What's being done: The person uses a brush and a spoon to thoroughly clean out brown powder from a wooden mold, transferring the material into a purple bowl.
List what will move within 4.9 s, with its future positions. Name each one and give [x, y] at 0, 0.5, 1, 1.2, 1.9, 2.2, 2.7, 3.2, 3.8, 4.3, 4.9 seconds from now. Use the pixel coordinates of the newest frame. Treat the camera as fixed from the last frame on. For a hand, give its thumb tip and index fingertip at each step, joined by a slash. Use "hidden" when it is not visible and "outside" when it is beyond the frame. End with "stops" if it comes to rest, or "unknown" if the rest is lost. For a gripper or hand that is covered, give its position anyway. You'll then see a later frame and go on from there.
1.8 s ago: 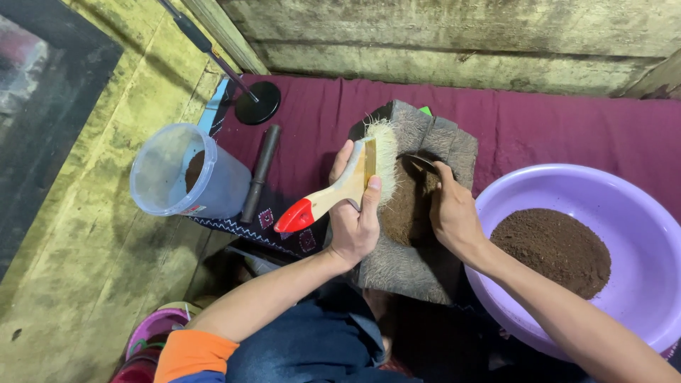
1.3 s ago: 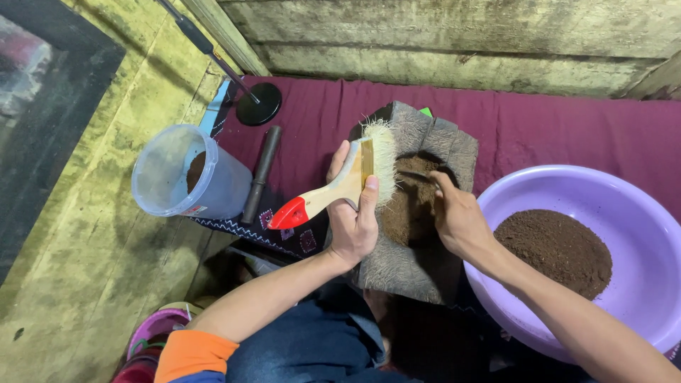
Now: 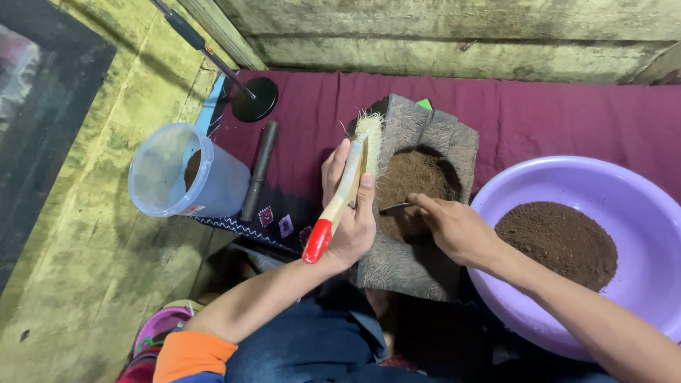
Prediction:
paintbrush with red-tipped handle: [347, 185] [356, 181] [363, 181] [366, 184] [366, 183] [367, 183] [369, 183] stops
metal spoon: [409, 204] [408, 186] [421, 203] [416, 171] [422, 225] [407, 188] [410, 218] [431, 201] [440, 191] [447, 201] [455, 199]
left hand: [371, 174]/[348, 140] [375, 170]/[355, 132] [379, 172]/[364, 135] [380, 174]/[366, 137] [381, 173]/[369, 138] stops
right hand: [425, 213]/[409, 202] [413, 199]/[402, 181] [448, 207]/[426, 199] [429, 181]/[421, 174] [457, 214]/[430, 208] [421, 193]/[422, 187] [437, 213]/[424, 204] [424, 235]/[440, 219] [436, 195]/[442, 223] [430, 225]/[436, 225] [436, 214]/[438, 217]

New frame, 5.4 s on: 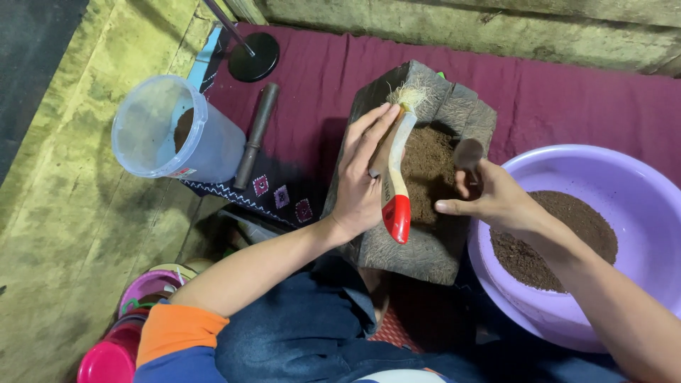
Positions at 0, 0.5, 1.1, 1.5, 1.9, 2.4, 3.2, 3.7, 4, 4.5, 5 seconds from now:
metal spoon: [469, 170] [427, 148] [417, 192] [421, 162] [417, 189] [419, 174] [417, 173] [440, 183] [417, 175] [437, 173] [432, 202]
right hand: [442, 210]/[458, 188] [429, 154]/[434, 152] [436, 194]/[427, 185] [430, 167]/[438, 161] [436, 189]/[432, 182] [428, 175]/[432, 170] [426, 176]/[430, 171] [457, 184]/[457, 175] [427, 180]/[429, 172] [449, 175]/[455, 166] [458, 196]/[445, 188]

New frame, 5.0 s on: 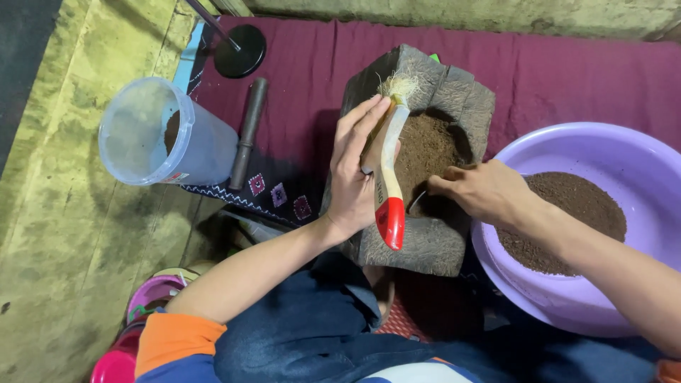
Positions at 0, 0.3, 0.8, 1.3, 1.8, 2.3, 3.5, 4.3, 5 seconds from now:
metal spoon: [427, 191] [439, 149] [432, 173] [438, 131] [439, 178] [435, 147] [446, 169] [446, 163] [443, 181]
right hand: [452, 183]/[439, 176] [454, 150]/[456, 145] [452, 174]/[447, 170] [455, 144]/[456, 133] [466, 186]/[459, 173] [451, 159]/[451, 152] [466, 177]/[460, 163] [463, 166]/[465, 159] [457, 182]/[459, 176]

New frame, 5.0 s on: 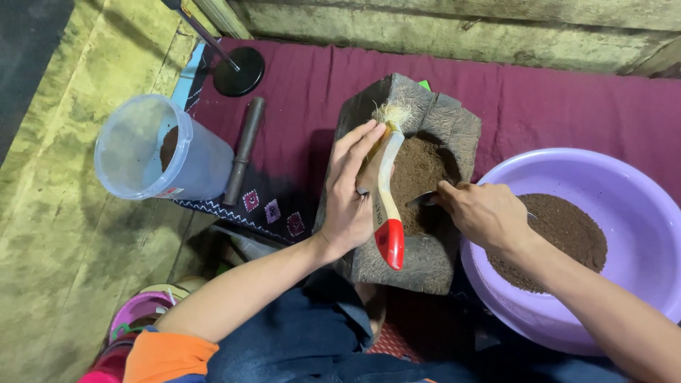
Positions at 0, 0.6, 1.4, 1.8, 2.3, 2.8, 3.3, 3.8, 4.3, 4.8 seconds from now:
metal spoon: [434, 198] [423, 172] [416, 154] [415, 204] [406, 171] [420, 208] [406, 191] [428, 156] [431, 201] [414, 201]
right hand: [448, 199]/[450, 193] [431, 176]/[442, 172] [414, 161]/[430, 160] [427, 204]/[431, 202] [402, 177]/[411, 175] [441, 205]/[438, 199] [412, 196]/[422, 189] [433, 165]/[446, 157] [454, 204]/[451, 195] [428, 205]/[432, 199]

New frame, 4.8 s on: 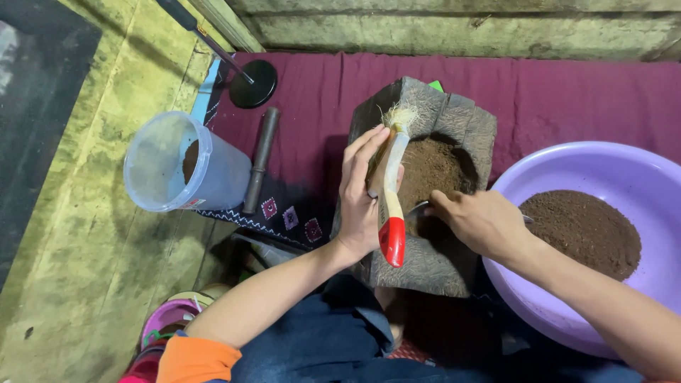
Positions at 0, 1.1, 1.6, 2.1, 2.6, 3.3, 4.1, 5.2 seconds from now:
metal spoon: [428, 204] [447, 186] [431, 188] [443, 145] [446, 198] [453, 199] [460, 203] [454, 162]
right hand: [441, 208]/[446, 202] [468, 196]/[469, 182] [439, 192]/[449, 188] [453, 159]/[458, 150] [467, 200]/[461, 192] [471, 199]/[469, 191] [478, 206]/[475, 204] [467, 170]/[472, 163]

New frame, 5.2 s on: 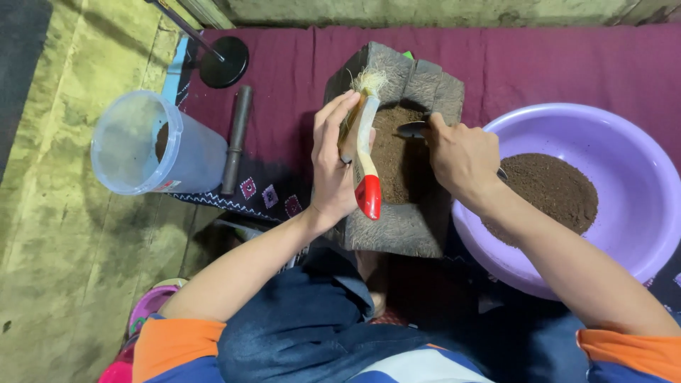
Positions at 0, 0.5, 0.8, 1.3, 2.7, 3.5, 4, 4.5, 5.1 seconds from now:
paintbrush with red-tipped handle: [362, 139] [362, 143] [369, 148] [371, 148] [369, 153] [365, 151] [364, 152] [362, 146] [353, 146]
metal spoon: [426, 130] [427, 163] [424, 153] [429, 149] [422, 122] [418, 120] [414, 139] [409, 145] [397, 173]
left hand: [375, 129]/[360, 93] [377, 130]/[360, 97] [384, 136]/[365, 99] [380, 132]/[364, 95] [356, 154]/[361, 99] [352, 163]/[358, 95] [361, 140]/[356, 98] [368, 136]/[353, 102] [367, 130]/[346, 98]
right hand: [438, 137]/[444, 130] [440, 165]/[444, 166] [434, 154]/[440, 154] [449, 155]/[450, 155] [435, 127]/[437, 126] [431, 125]/[438, 124] [421, 140]/[431, 144] [420, 145]/[422, 141] [421, 168]/[401, 161]

